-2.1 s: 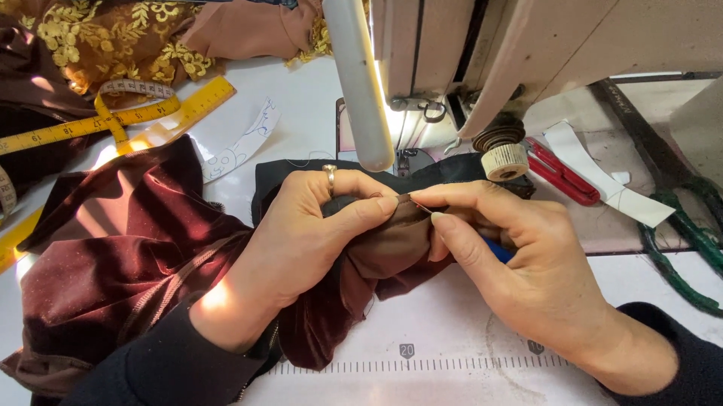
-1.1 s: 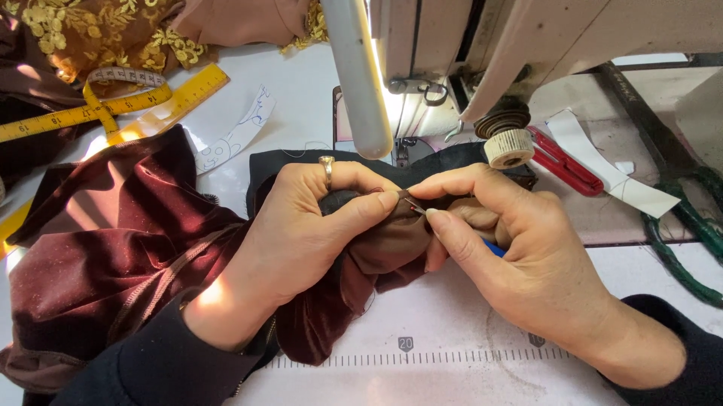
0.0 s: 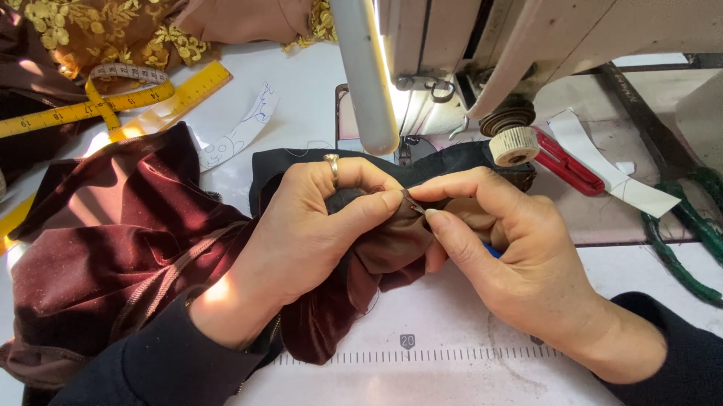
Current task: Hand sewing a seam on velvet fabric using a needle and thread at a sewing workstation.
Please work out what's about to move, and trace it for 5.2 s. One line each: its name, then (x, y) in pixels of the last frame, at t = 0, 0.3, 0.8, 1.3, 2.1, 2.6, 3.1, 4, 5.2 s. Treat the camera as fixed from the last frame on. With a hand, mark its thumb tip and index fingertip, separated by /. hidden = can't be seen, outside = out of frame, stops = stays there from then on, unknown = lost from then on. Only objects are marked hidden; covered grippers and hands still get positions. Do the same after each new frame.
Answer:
blue-handled seam ripper: (487, 246) (489, 247) (491, 249) (491, 249) (493, 249) (492, 251) (422, 205) (420, 207) (491, 249)

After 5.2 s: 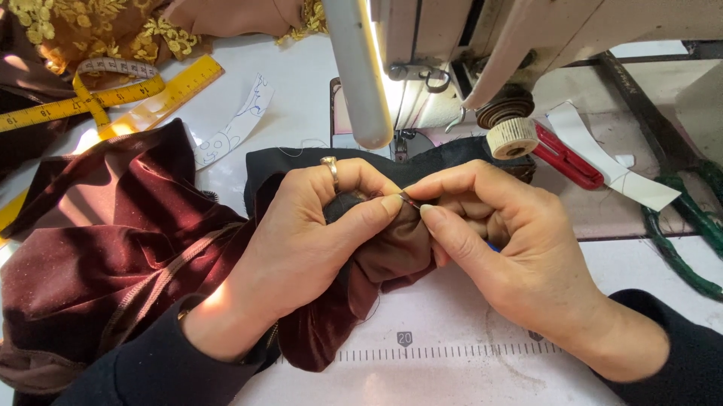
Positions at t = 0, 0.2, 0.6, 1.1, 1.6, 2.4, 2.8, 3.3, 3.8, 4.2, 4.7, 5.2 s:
burgundy velvet garment: (184, 238) (184, 238) (186, 236) (166, 241) (168, 238) (184, 238) (186, 238) (186, 236) (188, 236) stops
blue-handled seam ripper: (488, 245) (479, 244) (476, 223) (472, 201) (476, 198) (492, 224) (487, 226) (483, 228) (473, 228) stops
left hand: (395, 196)/(398, 220) (400, 199)/(399, 221) (391, 193)/(390, 218) (365, 212)/(358, 224) (367, 194)/(393, 204) (392, 185)/(393, 196) (394, 197)/(394, 197) (395, 196)/(398, 198) (399, 200)/(396, 202) (393, 185)/(397, 197) (390, 192)/(395, 202) (390, 186)/(389, 209)
right hand: (430, 216)/(413, 199) (425, 215)/(409, 194) (422, 193)/(412, 181) (425, 197)/(428, 210) (429, 190)/(431, 205) (440, 192)/(411, 180) (433, 198)/(406, 183) (428, 202)/(406, 185) (425, 204)/(404, 186) (421, 205)/(406, 182) stops

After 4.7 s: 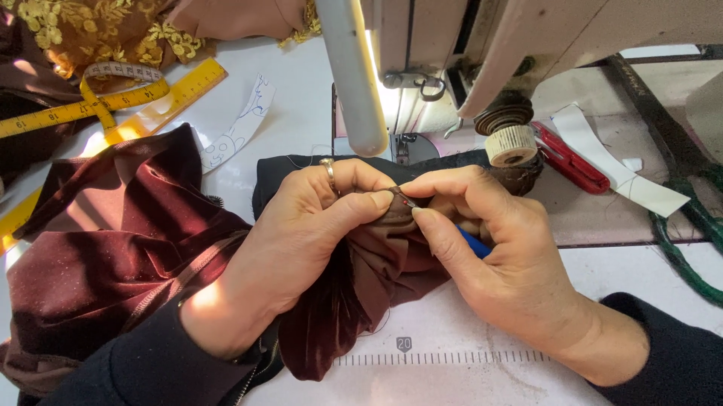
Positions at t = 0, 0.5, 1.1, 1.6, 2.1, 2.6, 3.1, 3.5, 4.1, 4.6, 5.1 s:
left hand: (390, 198)/(394, 208) (389, 192)/(388, 215) (388, 194)/(381, 217) (388, 194)/(384, 217) (386, 199)/(379, 221) (389, 199)/(382, 222) (388, 198)/(378, 219) (390, 196)/(387, 219) (393, 196)/(389, 218) (389, 199)/(382, 223) (410, 215)/(409, 213)

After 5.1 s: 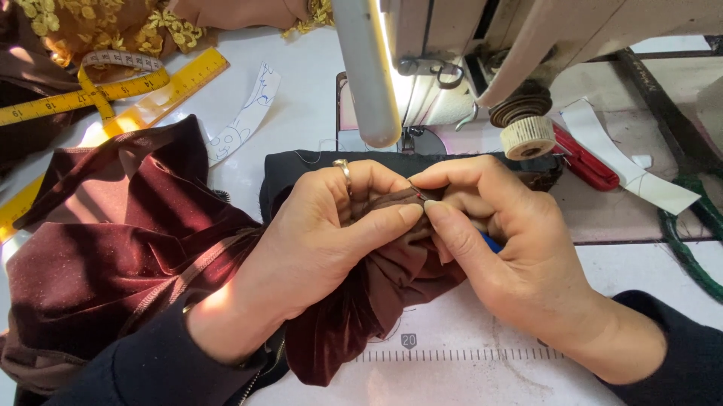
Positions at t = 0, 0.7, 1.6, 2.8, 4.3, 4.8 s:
blue-handled seam ripper: (488, 241) (426, 194) (424, 189) (427, 189) (422, 185) (419, 185)
left hand: (418, 209)/(417, 207) (420, 210)/(412, 218) (416, 198)/(408, 206) (398, 187)/(407, 205) stops
right hand: (438, 209)/(419, 182) (442, 192)/(412, 194) (439, 191)/(443, 190) (443, 196)/(424, 184) (438, 192)/(413, 180) (438, 193)/(413, 178)

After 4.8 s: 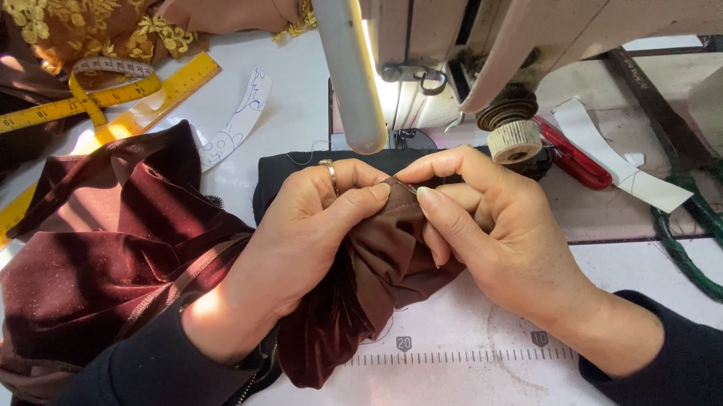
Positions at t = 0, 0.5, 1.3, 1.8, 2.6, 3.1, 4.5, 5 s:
blue-handled seam ripper: (409, 188) (408, 189) (408, 189) (421, 158) (418, 182) (474, 234) (469, 232) (465, 230)
left hand: (389, 187)/(394, 210) (392, 190)/(395, 210) (406, 202)/(402, 206) (412, 221)/(401, 232) (390, 191)/(394, 188) (394, 195)/(386, 194) (379, 181)/(371, 214) (381, 182)/(377, 212)
right hand: (427, 197)/(403, 182) (425, 197)/(404, 184) (419, 194)/(401, 187) (433, 165)/(415, 201) (436, 186)/(412, 180) (422, 201)/(402, 183) (416, 202)/(402, 189) (416, 200)/(405, 189)

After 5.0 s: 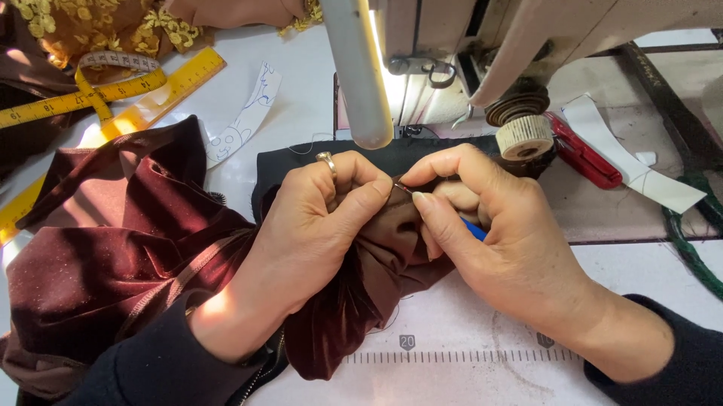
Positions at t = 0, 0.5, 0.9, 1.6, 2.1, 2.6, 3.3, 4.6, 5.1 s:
blue-handled seam ripper: (471, 229) (476, 230) (477, 229) (476, 229) (479, 231) (477, 232) (471, 231) (475, 232) (488, 233)
left hand: (386, 179)/(381, 210) (386, 181)/(384, 209) (386, 180)/(384, 210) (383, 181)/(387, 209) (395, 197)/(395, 202) (395, 198)/(391, 208) (397, 197)/(395, 207) (388, 185)/(387, 208) (388, 184)/(390, 206)

